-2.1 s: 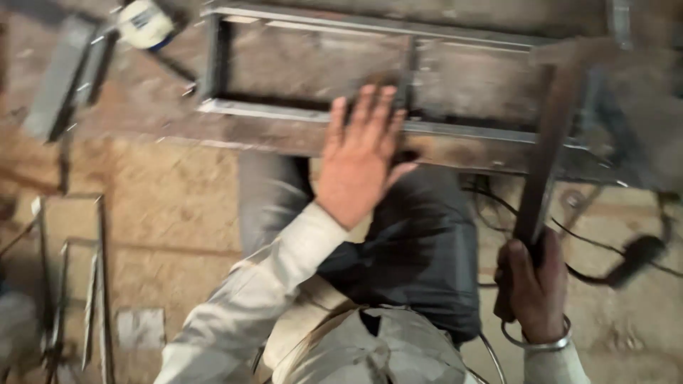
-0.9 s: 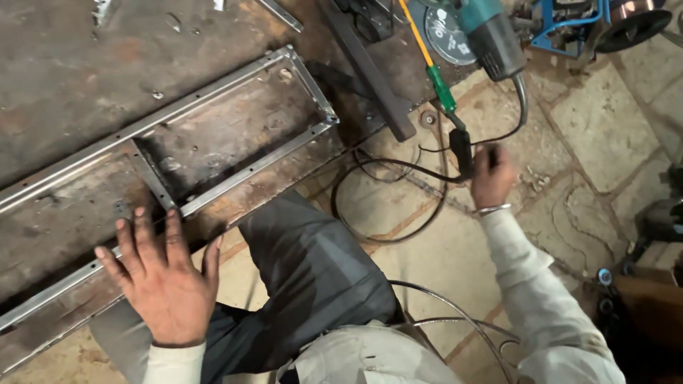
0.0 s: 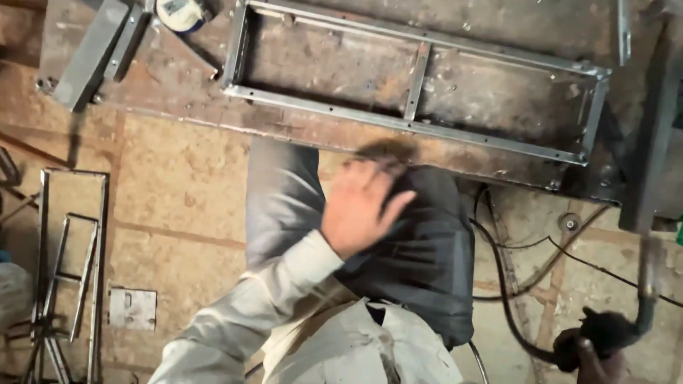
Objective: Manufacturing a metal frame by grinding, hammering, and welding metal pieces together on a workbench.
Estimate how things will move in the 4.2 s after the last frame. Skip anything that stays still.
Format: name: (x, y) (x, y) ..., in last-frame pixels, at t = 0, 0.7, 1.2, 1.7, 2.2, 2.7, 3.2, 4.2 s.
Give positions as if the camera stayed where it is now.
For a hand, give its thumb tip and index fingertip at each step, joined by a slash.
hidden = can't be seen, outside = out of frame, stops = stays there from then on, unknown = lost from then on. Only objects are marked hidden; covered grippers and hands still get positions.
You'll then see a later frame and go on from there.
MIG welding torch: (624, 331) (474, 176) (477, 174) (473, 174) (472, 173) (519, 164) (516, 237) (558, 316)
left hand: (407, 196)/(390, 167) (451, 193)/(452, 227) (452, 197)/(445, 229) (450, 194)/(443, 230) (451, 193)/(469, 197) (457, 208)/(446, 229) (421, 227)/(410, 225) (364, 112)/(334, 107)
right hand: (581, 339)/(592, 323) (503, 210)/(518, 231) (520, 216)/(528, 234) (510, 211)/(520, 228) (506, 210)/(512, 217) (540, 215)/(539, 234) (518, 268)/(520, 263) (544, 331)/(527, 318)

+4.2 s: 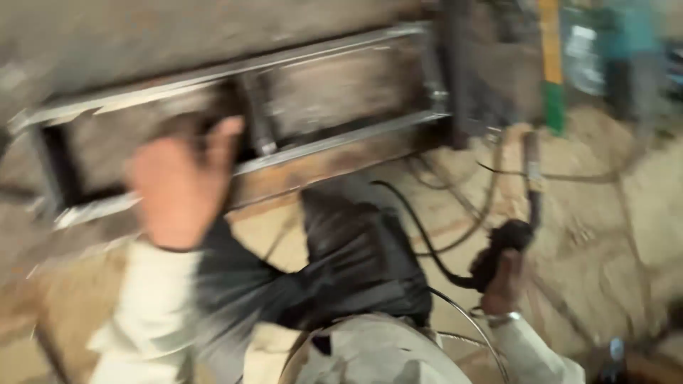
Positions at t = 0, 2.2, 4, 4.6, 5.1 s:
metal hammer: (457, 59) (457, 59) (476, 104) (364, 134) (356, 129)
MIG welding torch: (519, 230) (504, 188) stops
rectangular metal frame: (256, 115) (286, 92) (280, 92) stops
left hand: (240, 125)/(209, 129) (309, 89)/(268, 36) (258, 82)/(238, 17) (260, 83)/(240, 21) (258, 88)/(238, 24)
right hand: (511, 249)/(496, 241) (496, 196)/(494, 191) (460, 180)/(462, 160) (381, 171)/(381, 180) (372, 164)/(373, 176)

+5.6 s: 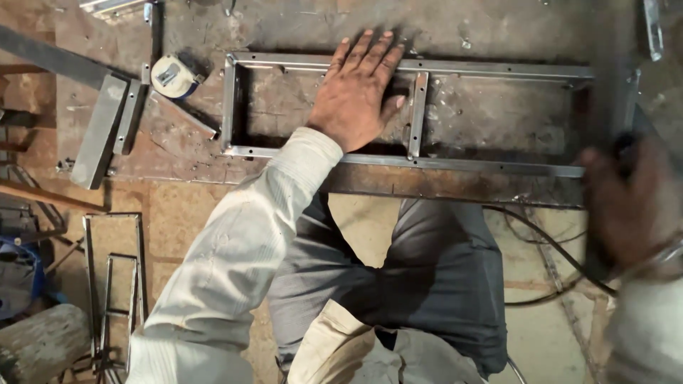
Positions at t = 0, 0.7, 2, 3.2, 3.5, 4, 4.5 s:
metal hammer: (610, 117) outside stops
rectangular metal frame: (418, 114) (408, 105) (413, 111) (412, 115) (437, 108) (437, 130) (438, 115)
left hand: (402, 97)/(398, 41) (382, 87)/(384, 32) (389, 70)/(383, 51) (370, 75)/(362, 72) (418, 71)/(410, 52) (415, 96)/(410, 75) (452, 111)/(403, 54)
right hand: (585, 153)/(601, 151) (393, 118)/(415, 55) (404, 114)/(419, 61) (479, 189)/(530, 136) outside outside outside

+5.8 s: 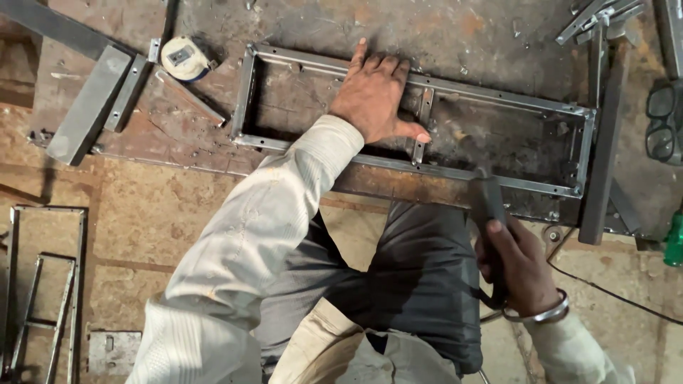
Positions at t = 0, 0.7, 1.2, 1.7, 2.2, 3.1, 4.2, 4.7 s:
MIG welding torch: (483, 187) (478, 187) (464, 199) (480, 168) (500, 162) (501, 162) (485, 192) (506, 157)
rectangular metal frame: (423, 124) (418, 126) (402, 125) (409, 125) (419, 123) (421, 120) (406, 104) (389, 142)
left hand: (427, 142)/(400, 57) (422, 143)/(401, 57) (404, 144)/(391, 54) (410, 144)/(395, 53) (419, 142)/(400, 49) (420, 140)/(406, 49) (415, 122)/(413, 61) (499, 290)/(488, 212)
right hand: (491, 224)/(482, 236) (489, 223)/(481, 234) (469, 233)/(463, 242) (495, 208)/(481, 224) (518, 200)/(497, 216) (517, 197)/(496, 212) (493, 230)/(474, 237) (522, 191)/(509, 213)

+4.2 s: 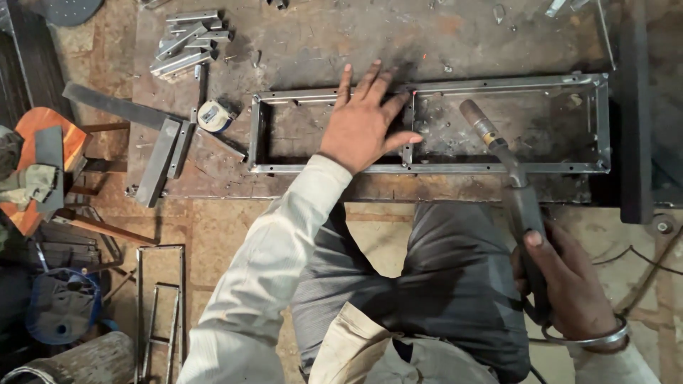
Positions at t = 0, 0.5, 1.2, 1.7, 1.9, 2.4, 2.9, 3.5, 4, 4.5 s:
MIG welding torch: (520, 192) (522, 154) (496, 151) (496, 153) (498, 151) (497, 151) (496, 150) (496, 153) stops
rectangular metal frame: (411, 128) (380, 169) stops
left hand: (419, 142)/(404, 91) (516, 293)/(488, 213) (532, 296)/(484, 208) (535, 295)/(486, 207) (532, 295)/(487, 205) (530, 295)/(485, 206) (531, 294)/(484, 207) (533, 295)/(486, 206) (529, 299)/(488, 209) (529, 302)/(487, 212)
right hand: (533, 231)/(519, 242) (548, 183)/(546, 210) (556, 175)/(555, 203) (556, 173)/(561, 204) (557, 172)/(556, 199) (557, 173)/(556, 201) (559, 173)/(557, 202) (556, 173)/(554, 200) (560, 175)/(556, 202) (572, 177)/(568, 203)

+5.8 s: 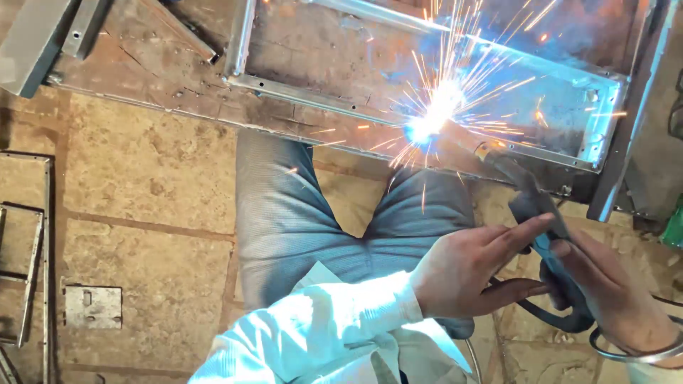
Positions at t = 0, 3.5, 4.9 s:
rectangular metal frame: (440, 85) (420, 37) (427, 45)
left hand: (539, 294)/(537, 215) outside outside
right hand: (560, 246)/(544, 246) (531, 137)/(551, 133) (391, 106)/(426, 61)

